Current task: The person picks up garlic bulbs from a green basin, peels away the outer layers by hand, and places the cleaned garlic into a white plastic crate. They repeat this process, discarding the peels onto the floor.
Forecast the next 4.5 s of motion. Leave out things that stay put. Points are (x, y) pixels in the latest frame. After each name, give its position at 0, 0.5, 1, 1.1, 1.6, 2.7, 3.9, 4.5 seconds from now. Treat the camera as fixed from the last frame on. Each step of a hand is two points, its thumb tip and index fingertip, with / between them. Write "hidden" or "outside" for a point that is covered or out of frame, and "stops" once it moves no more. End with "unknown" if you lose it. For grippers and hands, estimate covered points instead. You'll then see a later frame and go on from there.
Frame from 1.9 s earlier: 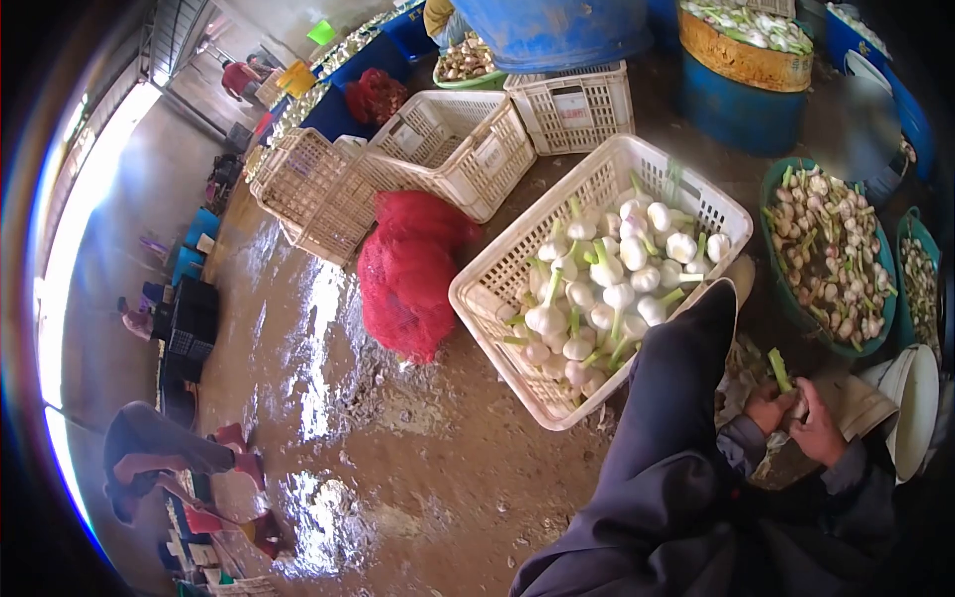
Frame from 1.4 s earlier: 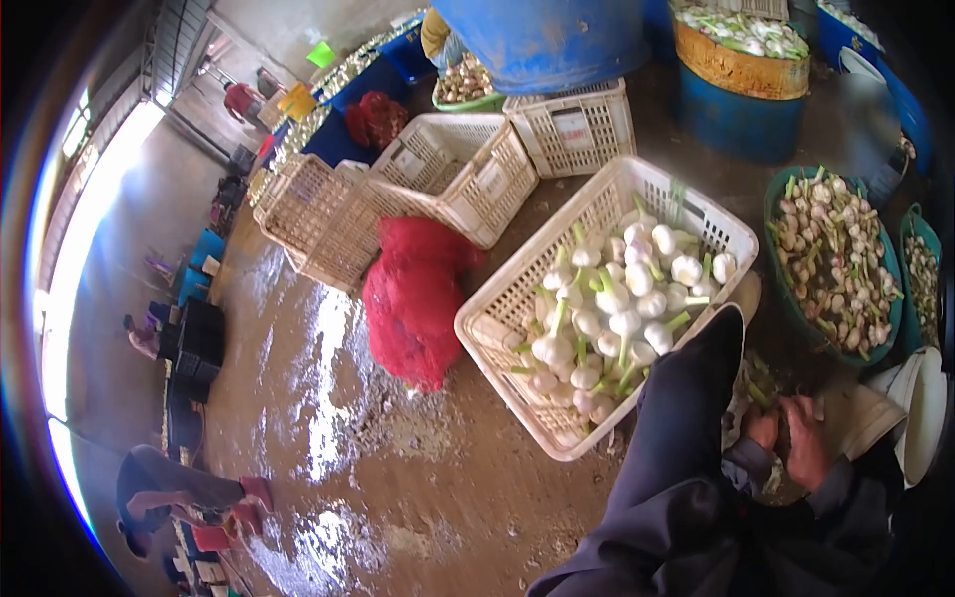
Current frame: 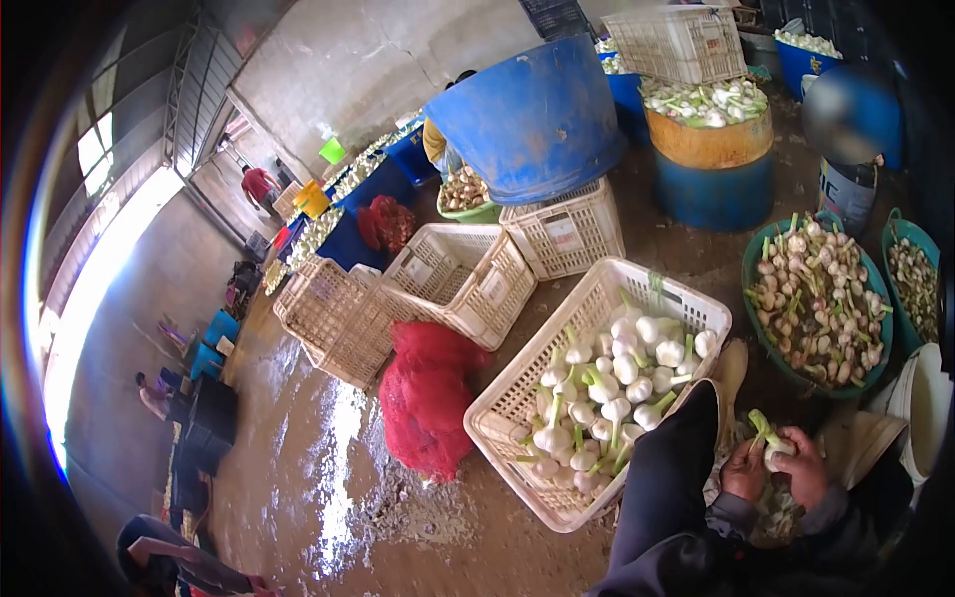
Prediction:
garlic bulb with green stalk: (777, 452) (796, 449) (806, 441) (792, 450) (788, 458) (797, 443) (779, 466) (786, 460)
left hand: (758, 441)/(762, 437) (747, 441)/(757, 440) (777, 453)/(768, 440) (777, 452)/(773, 440) (773, 459)/(778, 443) (767, 458)/(763, 457) (764, 465)/(772, 446) (763, 464)/(774, 447)
right hand: (777, 458)/(776, 435) (816, 441)/(800, 423) (795, 457)/(802, 425) (788, 465)/(794, 434) (779, 481)/(784, 446) (799, 451)/(807, 426) (770, 483)/(783, 438) (786, 470)/(791, 434)

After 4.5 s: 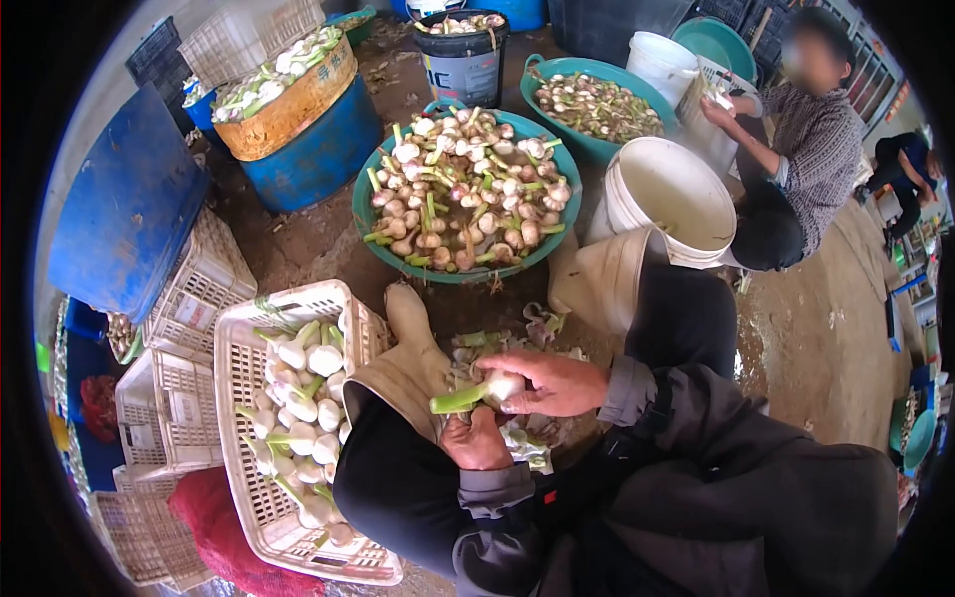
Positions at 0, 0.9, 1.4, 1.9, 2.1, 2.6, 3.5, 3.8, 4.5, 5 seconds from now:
garlic bulb with green stalk: (503, 388) (505, 387) (502, 366) (520, 355) (532, 331) (555, 307) (505, 375) (515, 353) (495, 397) (505, 387)
left hand: (484, 407)/(481, 383) (471, 392)/(478, 385) (473, 391)/(473, 385) (479, 392)/(472, 392) (478, 396)/(465, 393) (469, 403)/(452, 395) (524, 399)/(513, 382) (504, 398)/(484, 377) (480, 404)/(480, 377) (489, 399)/(487, 397)
right hand: (507, 405)/(482, 364) (503, 356)/(474, 383) (510, 377)/(489, 350) (540, 320)/(507, 333) (551, 300)/(512, 335) (577, 270)/(534, 298) (513, 383)/(493, 355) (513, 376)/(505, 339) (502, 428)/(482, 377) (503, 395)/(489, 378)

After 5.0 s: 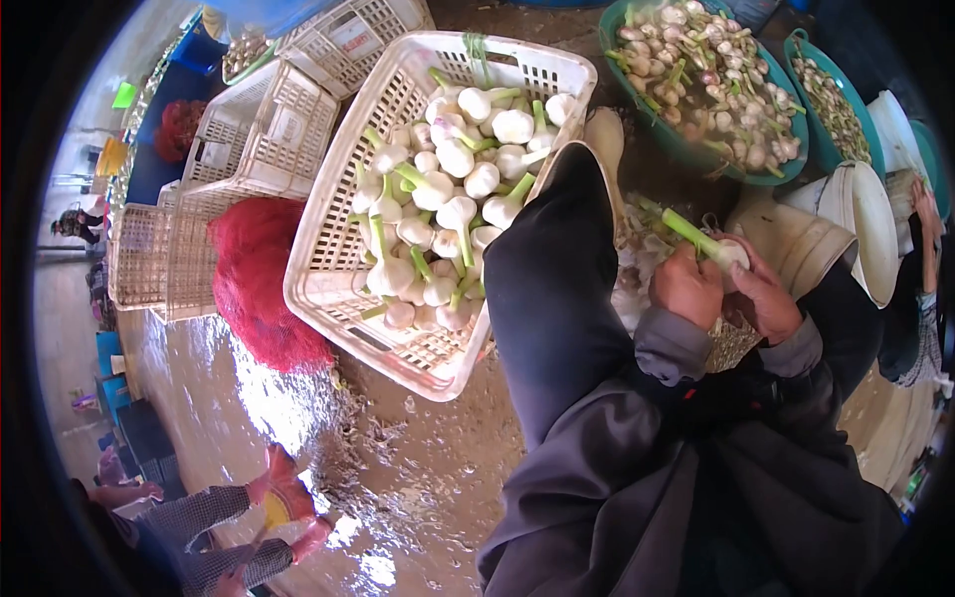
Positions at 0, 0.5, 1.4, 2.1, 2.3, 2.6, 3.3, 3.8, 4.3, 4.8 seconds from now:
garlic bulb with green stalk: (728, 260) (719, 257) (715, 259) (713, 276) (723, 275) (725, 250) (786, 249) (764, 254) (801, 218) (733, 188)
left hand: (702, 260)/(696, 258) (685, 250)/(693, 254) (675, 238)/(682, 240) (685, 246)/(688, 243) (680, 239)/(689, 234) (696, 243)/(692, 238) (717, 294)/(710, 260) (746, 287)/(752, 270) (736, 331)/(734, 323) (727, 321)/(725, 317)
right hand: (732, 265)/(716, 241) (738, 239)/(712, 236) (750, 235)/(703, 246) (727, 267)/(716, 234) (739, 253)/(705, 242) (749, 239)/(719, 226) (802, 217)/(783, 216) (756, 235)/(748, 244) (817, 186)/(810, 196) (740, 153)/(727, 160)

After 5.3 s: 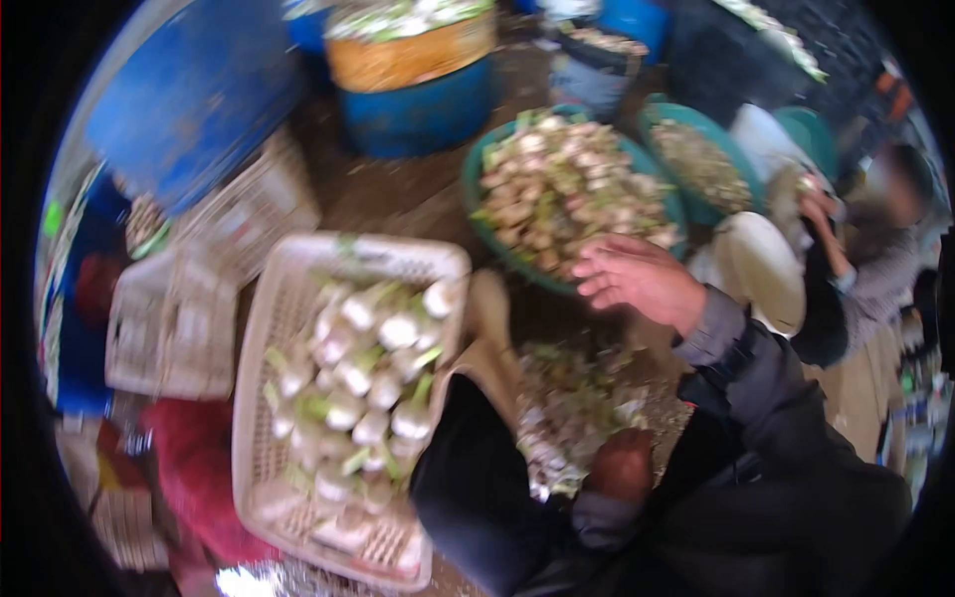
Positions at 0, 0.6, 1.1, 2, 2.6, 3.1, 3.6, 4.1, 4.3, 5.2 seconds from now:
garlic bulb with green stalk: hidden hidden hidden hidden (616, 323) (621, 413) (618, 412) (610, 405) (608, 410) (608, 421)
small knife: hidden (594, 441) (642, 402) (575, 425) hidden hidden hidden hidden hidden hidden
left hand: (648, 448)/(648, 437) (660, 418)/(657, 408) (646, 404)/(643, 395) (645, 410)/(638, 400) (610, 396)/(614, 391) (603, 410)/(609, 397) (596, 418)/(602, 409) (588, 404)/(598, 393) (583, 409)/(597, 400) (568, 407)/(575, 401)
right hand: (602, 250)/(592, 254) (644, 202)/(645, 199) (581, 205)/(577, 197) (556, 246)/(545, 228) (623, 343)/(593, 283) (627, 443)/(608, 413) (622, 439)/(603, 409) (618, 427)/(601, 393) (621, 405)/(602, 387) (621, 405)/(598, 400)

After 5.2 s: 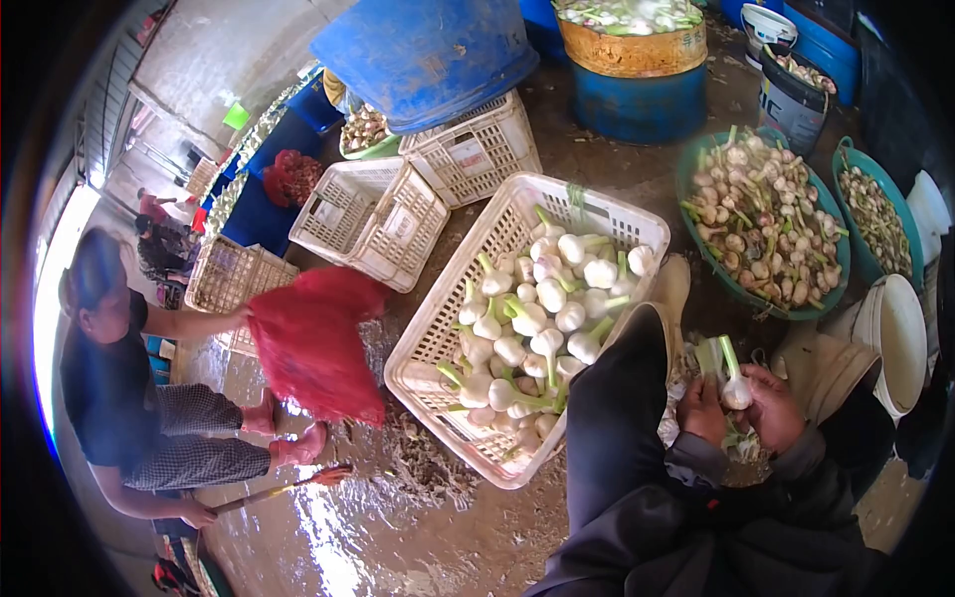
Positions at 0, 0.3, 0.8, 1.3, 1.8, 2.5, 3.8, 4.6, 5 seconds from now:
garlic bulb with green stalk: (737, 393) (744, 396) (750, 391) (751, 389) (763, 378) (773, 371) (780, 376) (752, 398) (745, 400)
left hand: (711, 377)/(717, 377) (715, 380)/(720, 377) (718, 380)/(722, 385) (716, 379)/(719, 382) (715, 383)/(721, 387) (741, 399)/(732, 392) (750, 416)/(753, 409) (737, 392)/(741, 389) (736, 404)/(735, 393)
right hand: (752, 380)/(736, 373) (744, 388)/(735, 377) (753, 379)/(750, 372) (759, 375)/(751, 372) (777, 364)/(762, 358) (783, 358)/(780, 365) (792, 348)/(783, 358) (764, 386)/(763, 370) (740, 425)/(748, 386)

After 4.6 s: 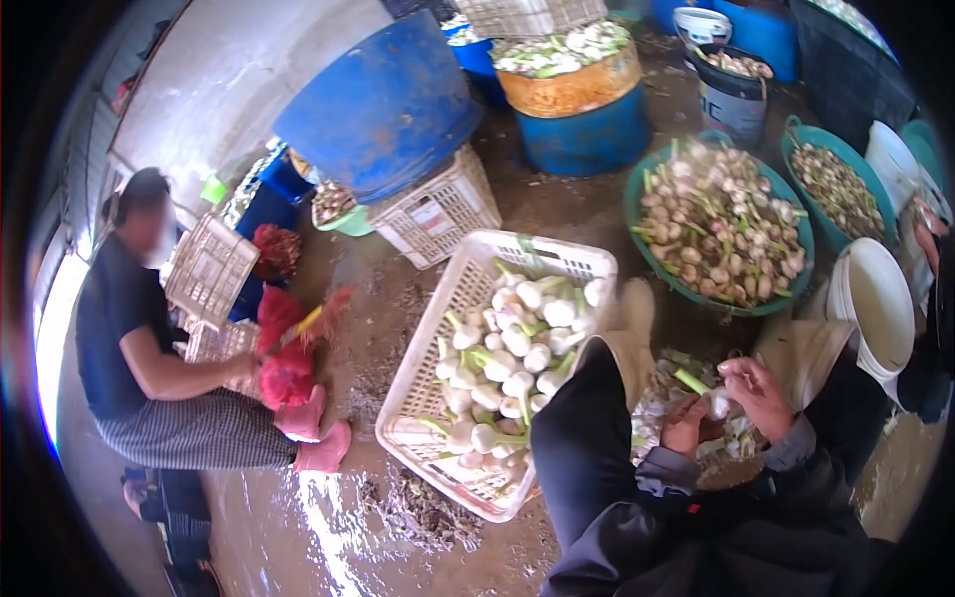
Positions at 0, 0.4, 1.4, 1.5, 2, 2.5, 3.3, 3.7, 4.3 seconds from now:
garlic bulb with green stalk: (718, 401) (710, 405) (711, 400) (712, 396) (702, 398) (704, 405) (754, 388) (744, 368) (757, 366)
left hand: (703, 399)/(709, 395) (705, 410)/(703, 400) (693, 405)/(702, 401) (696, 399)/(705, 396) (682, 397)/(691, 398) (672, 391)/(685, 398) (666, 394)/(678, 396) (658, 389)/(664, 376) (658, 393)/(658, 380)
right hand: (724, 389)/(723, 374) (707, 431)/(707, 392) (712, 418)/(711, 386) (713, 411)/(715, 382) (719, 384)/(694, 380) (719, 391)/(697, 385) (760, 368)/(743, 366) (761, 355)/(749, 357) (770, 356)/(759, 358)

